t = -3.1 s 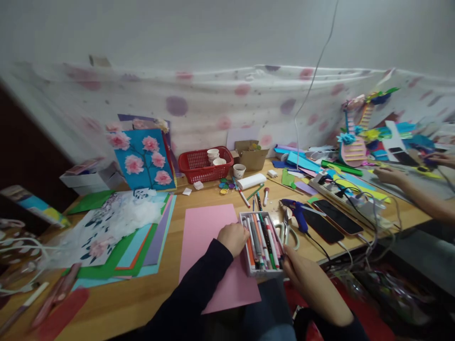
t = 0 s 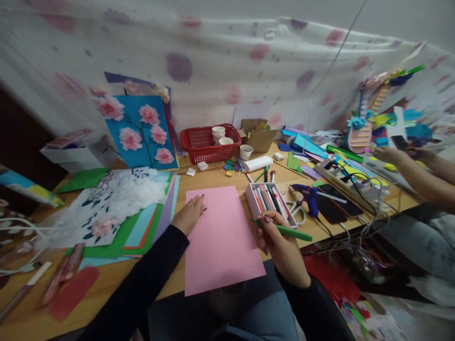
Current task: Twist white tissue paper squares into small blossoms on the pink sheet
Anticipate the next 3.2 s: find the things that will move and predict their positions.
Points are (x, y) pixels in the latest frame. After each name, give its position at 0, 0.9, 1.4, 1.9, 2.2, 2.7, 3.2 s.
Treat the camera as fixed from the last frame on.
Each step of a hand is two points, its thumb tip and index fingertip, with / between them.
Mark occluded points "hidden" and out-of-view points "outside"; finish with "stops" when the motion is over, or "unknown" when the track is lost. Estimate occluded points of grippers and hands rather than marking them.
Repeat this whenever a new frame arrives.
green marker pen: (283, 230) (227, 213) (226, 217) (223, 220) stops
pink paper sheet: (220, 237) (212, 239) (209, 231) stops
left hand: (203, 207)/(207, 199) (197, 199)/(197, 200) (205, 194)/(204, 193) (208, 203)/(215, 200) (207, 201)/(212, 196) (203, 201)/(206, 197) (203, 202)/(206, 197)
right hand: (263, 217)/(262, 222) (215, 209)/(223, 214) (216, 213)/(229, 219) (214, 213)/(226, 221) (214, 213)/(226, 220) (215, 214)/(227, 223) (215, 216)/(227, 224)

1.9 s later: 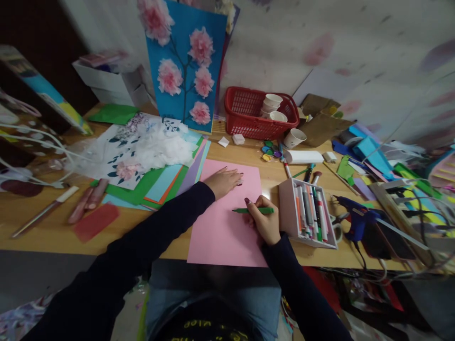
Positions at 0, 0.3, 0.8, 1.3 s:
left hand: (235, 184)/(242, 182) (235, 181)/(241, 177) (231, 180)/(235, 176) (230, 180)/(235, 176)

